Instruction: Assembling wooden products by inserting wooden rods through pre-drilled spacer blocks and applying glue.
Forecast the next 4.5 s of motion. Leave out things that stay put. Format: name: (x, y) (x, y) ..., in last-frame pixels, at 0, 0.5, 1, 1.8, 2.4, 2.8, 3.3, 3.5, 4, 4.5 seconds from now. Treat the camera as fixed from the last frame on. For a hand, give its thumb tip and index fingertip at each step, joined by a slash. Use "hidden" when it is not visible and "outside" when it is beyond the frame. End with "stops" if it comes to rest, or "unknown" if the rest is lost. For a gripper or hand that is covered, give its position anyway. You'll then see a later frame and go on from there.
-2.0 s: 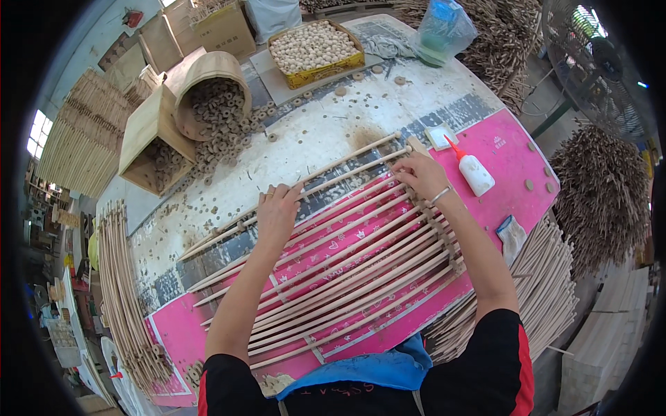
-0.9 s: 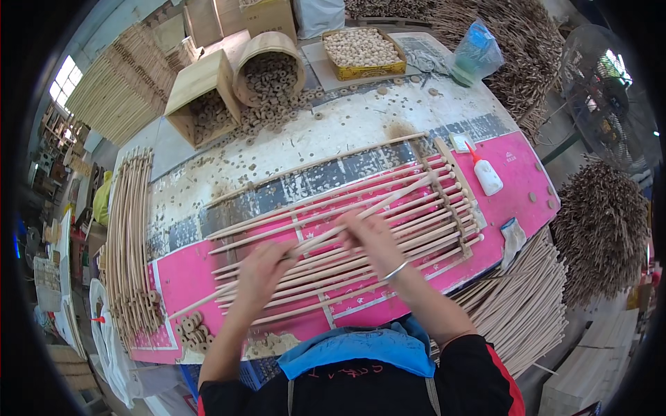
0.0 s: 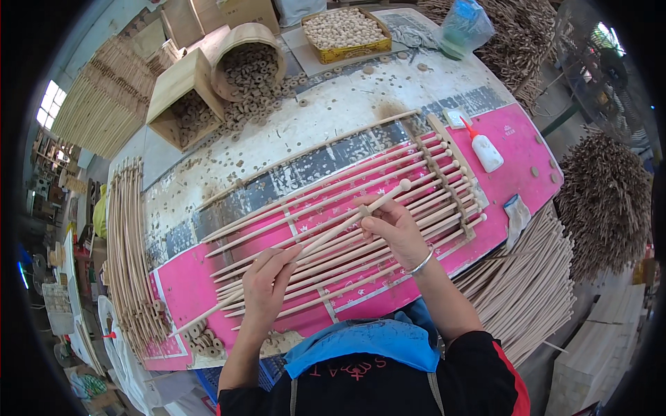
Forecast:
ball-tipped wooden rod: (297, 257) (306, 238) (316, 172) (323, 177) (314, 178) stops
ball-tipped wooden rod: (306, 152) (306, 152) (306, 152) (306, 152) (309, 147) (312, 210) (306, 223) (302, 237) (317, 242) (312, 243)
left hand: (291, 264)/(296, 247) (301, 250)/(306, 235) (349, 158)/(352, 152) (356, 159)/(360, 146) (306, 152)/(311, 142) (279, 229)/(285, 211) (252, 269)/(250, 242) (300, 249)/(293, 208) (300, 260)/(297, 223) (293, 262)/(300, 243)
right hand: (364, 218)/(355, 201) (377, 204)/(375, 205) (396, 199)/(388, 199) (407, 197)/(397, 194) (387, 201)/(379, 194) (362, 173)/(348, 184) (356, 186)/(342, 197) (317, 214)/(304, 221) (360, 212)/(352, 206) (388, 197)/(380, 185)

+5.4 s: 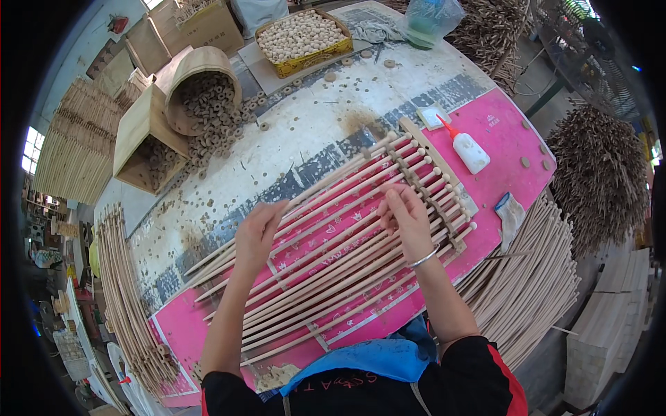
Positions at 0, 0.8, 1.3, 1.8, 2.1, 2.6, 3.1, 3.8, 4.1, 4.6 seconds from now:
ball-tipped wooden rod: (285, 208) (289, 192) (289, 193) (289, 193) (289, 193) (289, 193) (289, 193) (292, 193) (283, 204) (278, 208)
white glue bottle with red nozzle: (469, 152) (469, 152) (469, 152) (469, 152) (469, 152) (469, 152) (469, 152) (469, 152) (469, 152) (471, 137)
left hand: (279, 216)/(284, 203) (305, 185)/(310, 175) (306, 186)/(313, 173) (315, 180)/(319, 167) (316, 180)/(321, 168) (314, 182)/(319, 169) (306, 183)/(310, 174) (306, 184)/(310, 178) (316, 182)/(319, 177) (317, 194)/(309, 176)
right hand: (391, 190)/(380, 189) (504, 220)/(485, 209) (610, 344)/(613, 354) (586, 331)/(586, 363) (549, 330)/(510, 363) (518, 345)/(422, 369) (403, 97)/(390, 88) (380, 141)/(378, 137) (392, 136)/(387, 126) (468, 138)/(474, 118)

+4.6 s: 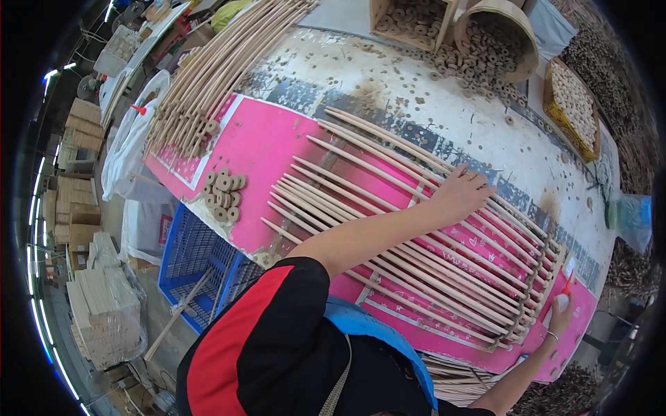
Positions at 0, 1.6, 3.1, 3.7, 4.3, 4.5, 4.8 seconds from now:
ball-tipped wooden rod: (443, 168) (424, 155) stops
white glue bottle with red nozzle: (562, 303) (309, 101) (323, 101) (324, 105) (317, 110) (312, 112) (317, 115)
left hand: (481, 204)/(493, 188) (436, 183)/(432, 156) (438, 188)/(435, 158) (437, 186)/(435, 160) (436, 182)/(438, 156) stops
right hand: (555, 298)/(570, 293) (414, 143)/(428, 113) (411, 143)/(416, 118) (409, 148)/(416, 124) (403, 154)/(409, 129) stops

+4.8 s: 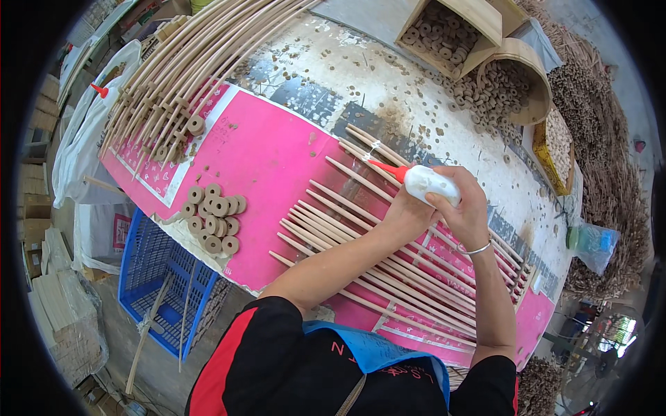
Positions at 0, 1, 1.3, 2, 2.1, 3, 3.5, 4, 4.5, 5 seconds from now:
white glue bottle with red nozzle: (429, 184) (416, 207) (408, 215) (407, 224) (403, 226) (399, 238) (394, 241) (389, 243) (385, 249) (381, 254)
left hand: (440, 211)/(446, 186) (448, 221)/(453, 194) (422, 279)/(429, 249) (417, 283)/(423, 256) (416, 282)/(419, 258) (414, 283)/(415, 264) (411, 282)/(416, 262) (412, 283)/(417, 263) (408, 283)/(421, 267) (402, 276)/(413, 262)
right hand: (428, 195)/(438, 172) (418, 223)/(426, 194) (409, 230)/(417, 201) (407, 239)/(417, 211) (403, 241)/(412, 212) (399, 253)/(406, 225) (394, 255)/(401, 227) (390, 258)/(397, 230) (385, 264)/(393, 236) (382, 268)/(390, 240)

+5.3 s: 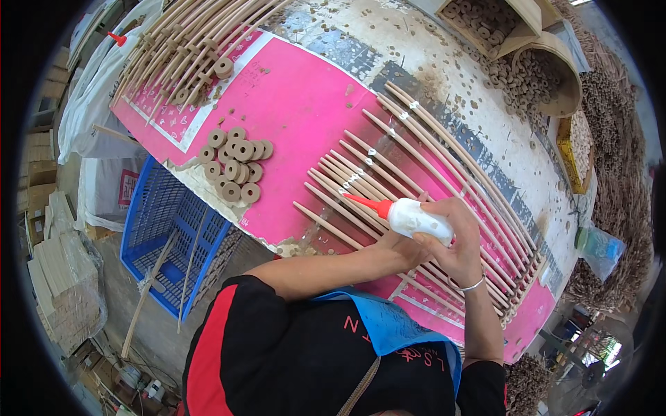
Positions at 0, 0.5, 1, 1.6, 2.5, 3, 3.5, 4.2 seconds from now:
white glue bottle with red nozzle: (416, 220) (405, 225) (402, 230) (391, 236) (482, 267) (389, 236) (532, 263) (538, 287)
left hand: (430, 236)/(444, 223) (436, 251)/(452, 237) (431, 257)/(449, 241) (426, 263)/(445, 245) (432, 245)/(449, 219) (434, 250)/(448, 231) (416, 238)/(438, 217) (417, 236)/(440, 214)
right hand: (414, 237)/(425, 208) (404, 241)/(414, 213) (401, 247)/(410, 219) (392, 254)/(398, 224) (472, 276)/(488, 251) (388, 248)/(392, 217) (519, 271)/(534, 259) (532, 273)/(540, 271)

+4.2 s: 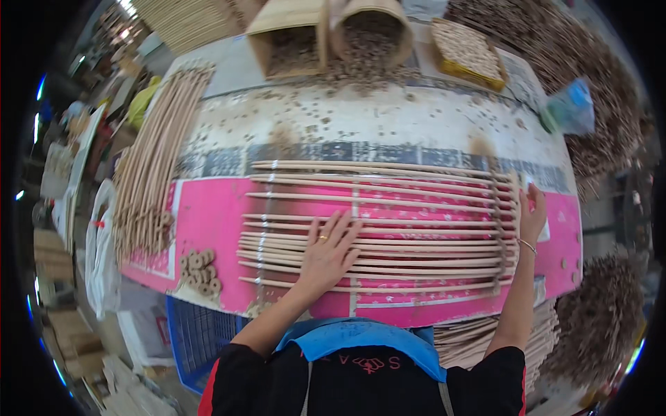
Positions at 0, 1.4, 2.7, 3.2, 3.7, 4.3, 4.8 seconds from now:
ball-tipped wooden rod: (382, 165) (376, 157) (366, 162) (370, 151) (380, 156) stops
white glue bottle with red nozzle: (531, 203) (538, 222) stops
brown ring spacer: hidden (212, 253) (245, 167) (248, 159) (249, 153) (277, 148) (278, 151)
left hand: (354, 251)/(358, 222) (218, 256)/(214, 244) (235, 161)/(244, 161) (245, 153)/(253, 155) (244, 149)/(248, 153) (277, 158)/(279, 141) (279, 162)/(281, 146)
right hand: (518, 196)/(525, 186) (443, 164)/(443, 162) (427, 165)/(428, 162) (415, 156)/(420, 154) (416, 164)/(419, 160) (423, 165)/(425, 162) (424, 163)/(425, 161)

